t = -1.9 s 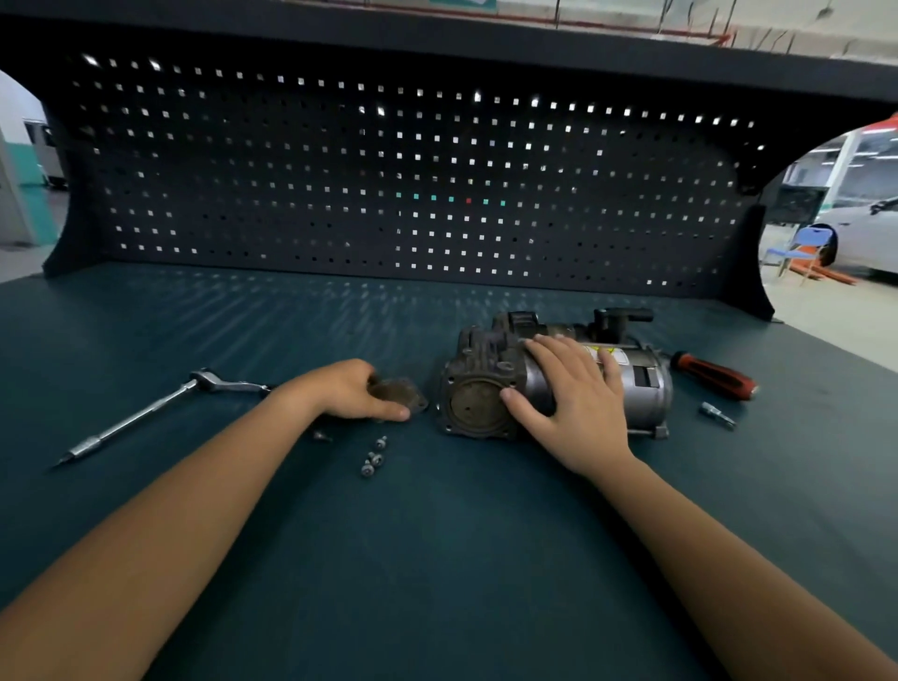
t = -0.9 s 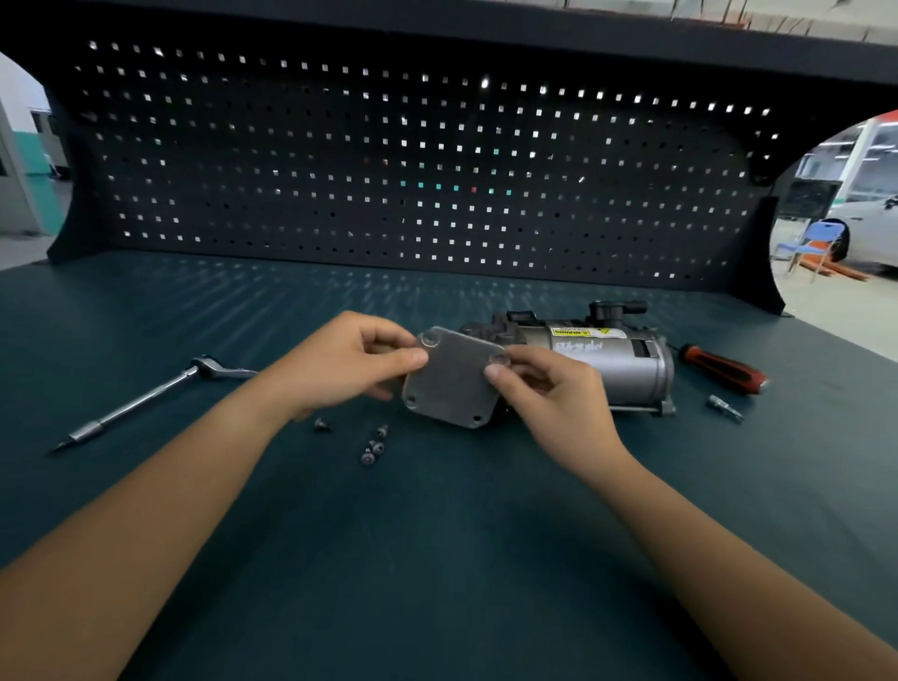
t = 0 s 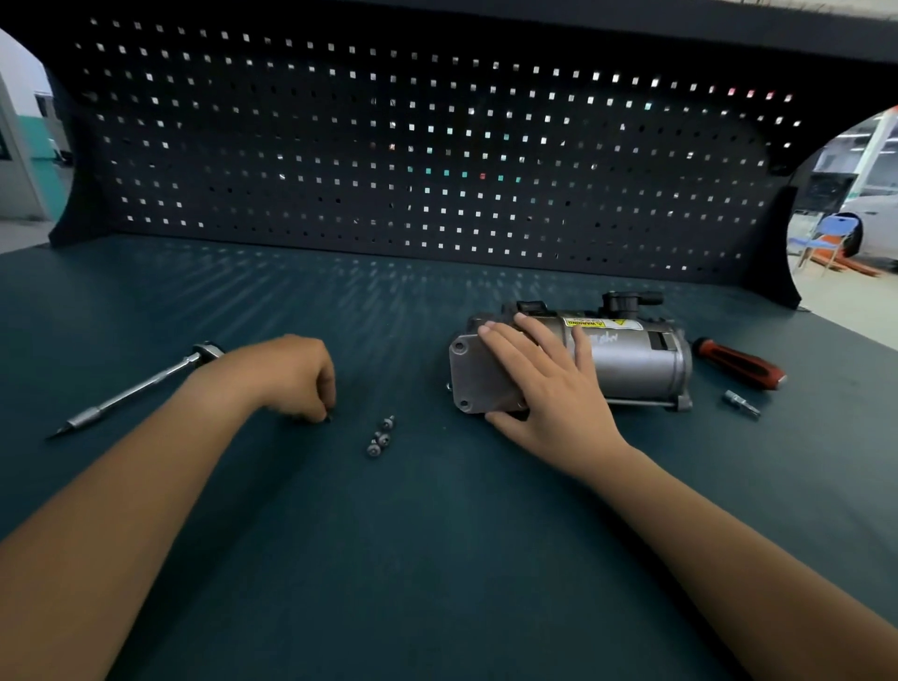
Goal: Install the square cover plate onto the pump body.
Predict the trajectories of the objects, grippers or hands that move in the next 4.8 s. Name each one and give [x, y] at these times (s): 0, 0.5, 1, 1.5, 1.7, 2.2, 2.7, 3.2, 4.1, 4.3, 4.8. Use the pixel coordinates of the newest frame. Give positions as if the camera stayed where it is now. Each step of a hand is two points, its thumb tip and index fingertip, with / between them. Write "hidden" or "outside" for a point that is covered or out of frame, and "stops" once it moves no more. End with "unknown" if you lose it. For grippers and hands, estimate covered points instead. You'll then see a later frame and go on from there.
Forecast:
square metal cover plate: [485, 374] [482, 377] [471, 391] [466, 394] [471, 387] [485, 379] [485, 375] [482, 374] [487, 373] stops
small steel bolt: [327, 416] [445, 354] [447, 356] [445, 358] [445, 358] [460, 350] stops
left hand: [327, 418]/[334, 413] [453, 366]/[449, 353] [458, 368]/[459, 355] [453, 364]/[435, 354] [451, 370]/[444, 354] [456, 355]/[462, 339] [458, 352]/[462, 339] [464, 344]/[458, 331] [463, 352]/[458, 337] [455, 362]/[468, 346] [370, 427]/[359, 412]
right hand: [494, 416]/[486, 329] [481, 411]/[483, 327] [466, 428]/[471, 323] [459, 431]/[460, 333] [473, 428]/[468, 338] [497, 411]/[486, 331] [496, 407]/[489, 329] [486, 410]/[490, 326] [492, 411]/[495, 319] [491, 412]/[500, 314] [492, 423]/[510, 329]

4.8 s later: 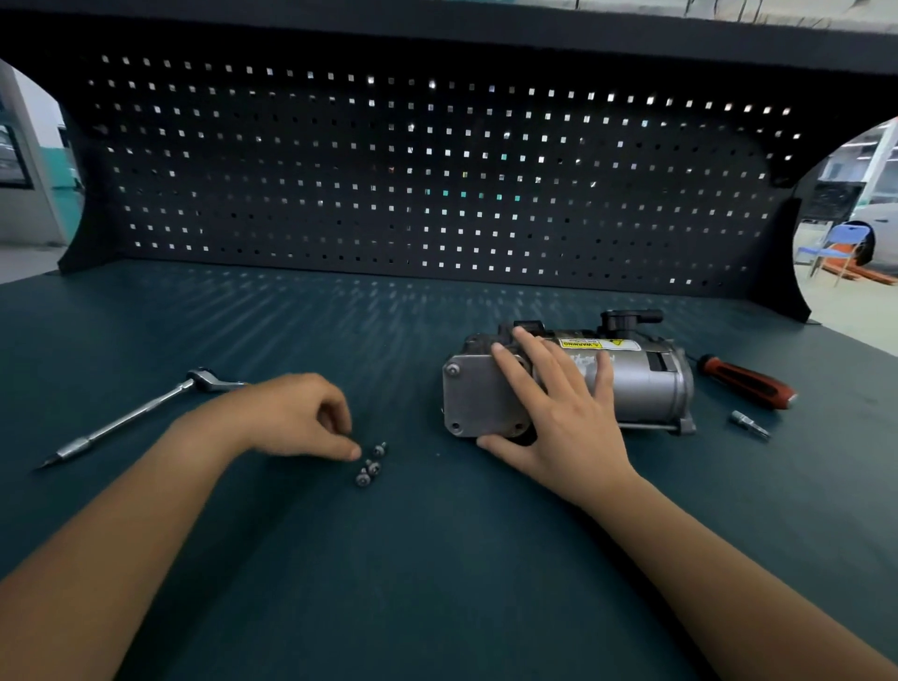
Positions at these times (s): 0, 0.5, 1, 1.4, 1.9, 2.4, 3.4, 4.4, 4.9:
square metal cover plate: [484, 396] [500, 411] stops
small steel bolt: [380, 449] [417, 425] [457, 399] [492, 376] hidden hidden hidden hidden [527, 369]
left hand: [361, 454]/[350, 439] [409, 432]/[377, 427] [410, 397]/[403, 404] [478, 382]/[496, 372] [512, 374]/[519, 364] [515, 363]/[520, 362] [510, 372]/[504, 368] [497, 384]/[512, 375] [512, 382]/[499, 375]
right hand: [487, 449]/[504, 352] [503, 396]/[500, 349] [501, 388]/[512, 341] [499, 396]/[514, 340] [500, 390]/[511, 339] [500, 391]/[512, 339] [506, 382]/[513, 337] [506, 386]/[513, 337] [506, 385]/[524, 335]

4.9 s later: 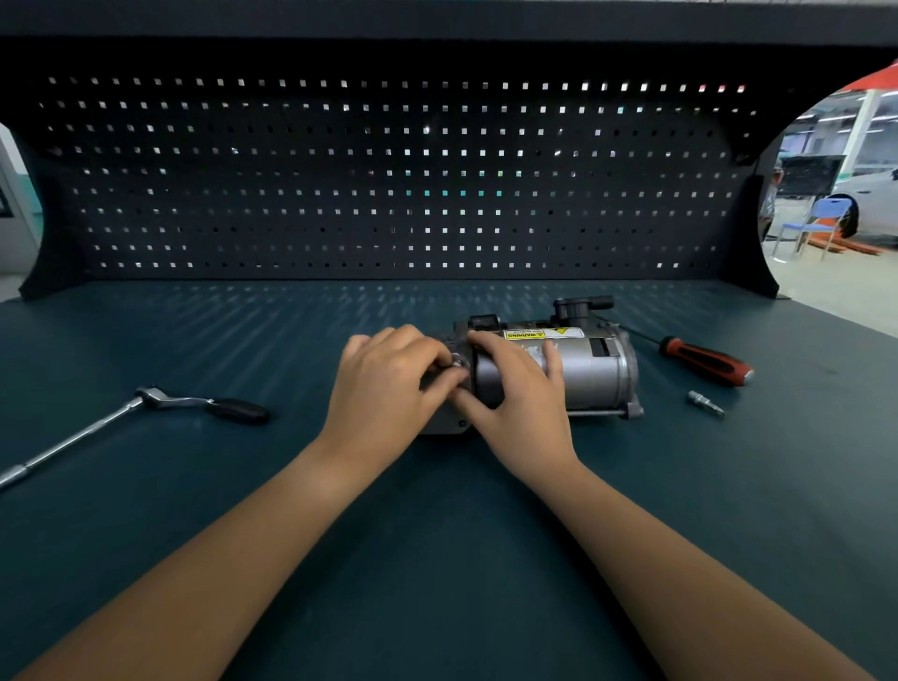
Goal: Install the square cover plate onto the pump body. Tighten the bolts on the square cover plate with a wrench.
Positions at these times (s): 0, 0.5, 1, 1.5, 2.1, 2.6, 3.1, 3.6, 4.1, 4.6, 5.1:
ratchet wrench with extension bar: [152, 397] [152, 397] [152, 397] [152, 397] [152, 397] [152, 397] [160, 385] [14, 347] [120, 427] [283, 449] [315, 343]
socket bit with dark tip: [11, 476] [11, 476] [11, 476] [11, 476] [11, 476] [11, 476] [7, 474] hidden hidden hidden [247, 157]
left hand: [455, 378]/[441, 371] [460, 376]/[456, 365] [463, 374]/[454, 355] [464, 376]/[443, 372] [446, 387]/[453, 366] [290, 316]/[259, 269] [132, 400]/[133, 404] [32, 279]/[92, 310] [170, 316]/[284, 374] [263, 388]/[293, 315] [92, 394]/[215, 405]
right hand: [451, 381]/[467, 329] [455, 380]/[471, 328] [452, 378]/[470, 323] [457, 379]/[470, 324] [456, 380]/[469, 320] [445, 386]/[471, 319] [328, 447]/[323, 374] [358, 420]/[358, 427] [317, 342]/[258, 400] [367, 284]/[326, 297] [401, 198]/[366, 179]

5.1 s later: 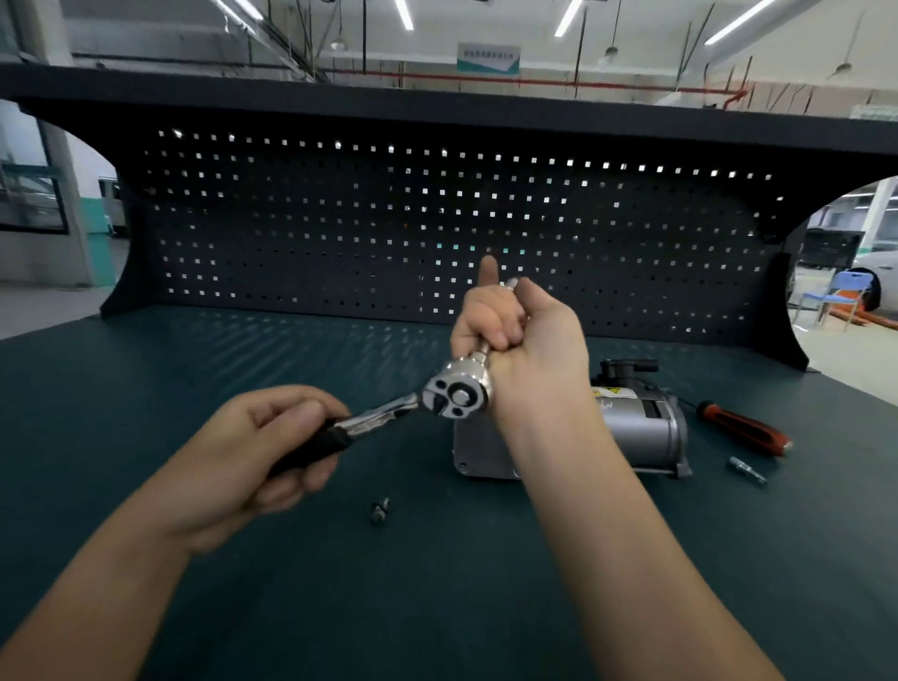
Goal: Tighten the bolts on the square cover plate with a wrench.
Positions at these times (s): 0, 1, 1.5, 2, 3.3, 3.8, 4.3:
ratchet wrench with extension bar: [455, 393] [418, 583] [419, 560] [420, 540] [467, 652] hidden hidden
socket bit with dark tip: [511, 285] [471, 438] [468, 437] [466, 436] [514, 436] hidden hidden
left hand: [305, 421]/[345, 435] [321, 441]/[334, 512] unknown
right hand: [505, 275]/[490, 264] [440, 442]/[425, 449] unknown

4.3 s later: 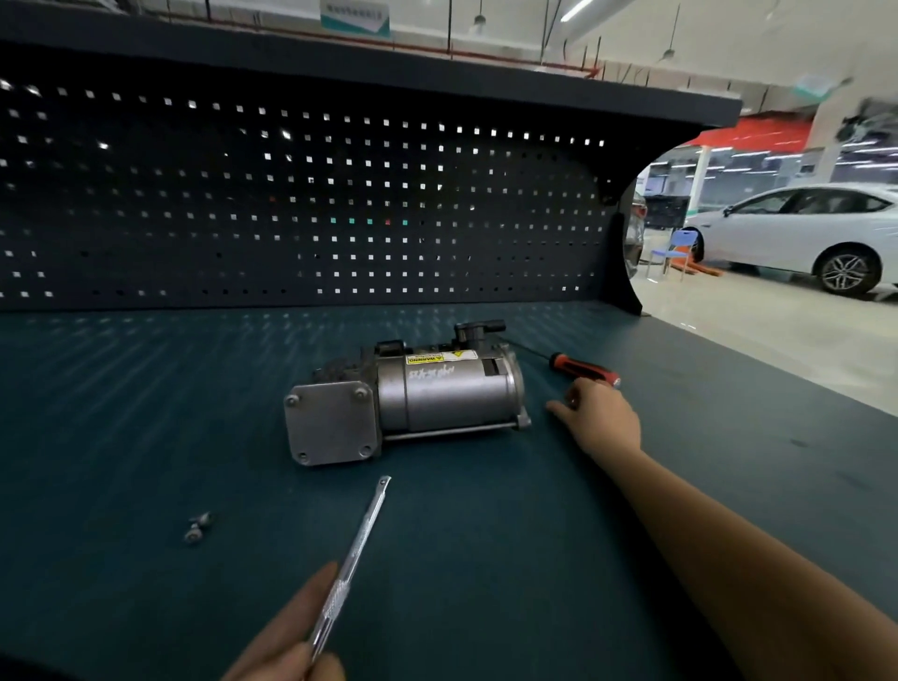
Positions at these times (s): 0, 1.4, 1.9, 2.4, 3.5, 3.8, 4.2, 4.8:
ratchet wrench with extension bar: hidden hidden outside outside [210, 548] [241, 567] [205, 514] [251, 526]
silver socket bit: hidden [421, 459] [412, 454] [392, 469] [293, 413] [292, 411] [290, 409] [292, 403]

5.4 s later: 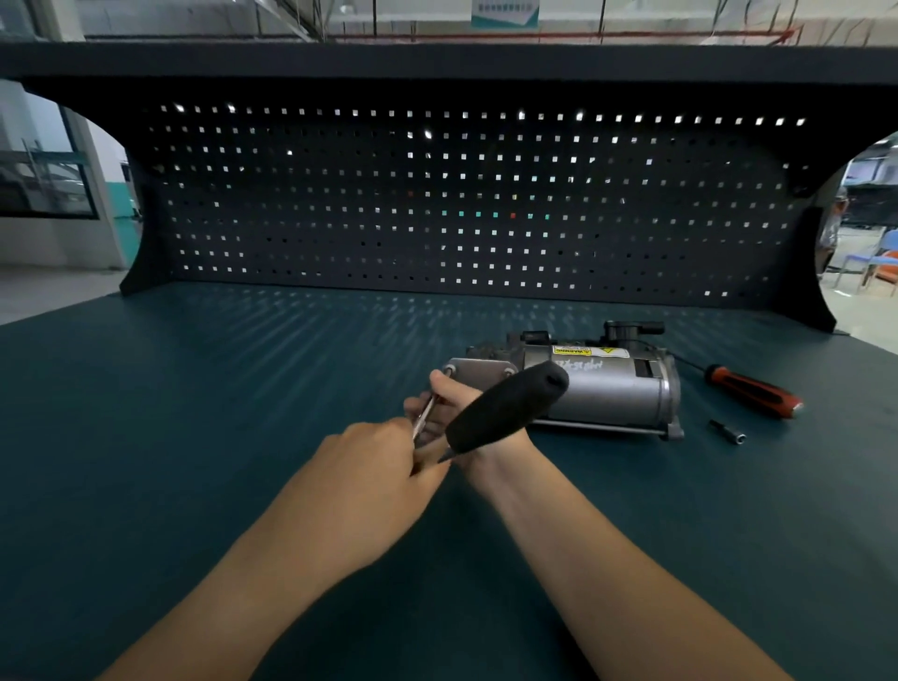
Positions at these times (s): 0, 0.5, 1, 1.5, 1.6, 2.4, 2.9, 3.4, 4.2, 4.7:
ratchet wrench with extension bar: [421, 459] [416, 452] [349, 445] [413, 466] [379, 453] [391, 471] [434, 474] [376, 455] [409, 446] [375, 463]
left hand: [450, 416]/[427, 454] [430, 426]/[408, 452] [367, 395]/[403, 400] [443, 423]/[441, 394] [419, 398]/[442, 415] [415, 394]/[443, 425] [435, 434]/[434, 365] [406, 395]/[426, 413] [435, 428]/[432, 456] [407, 407]/[448, 415]

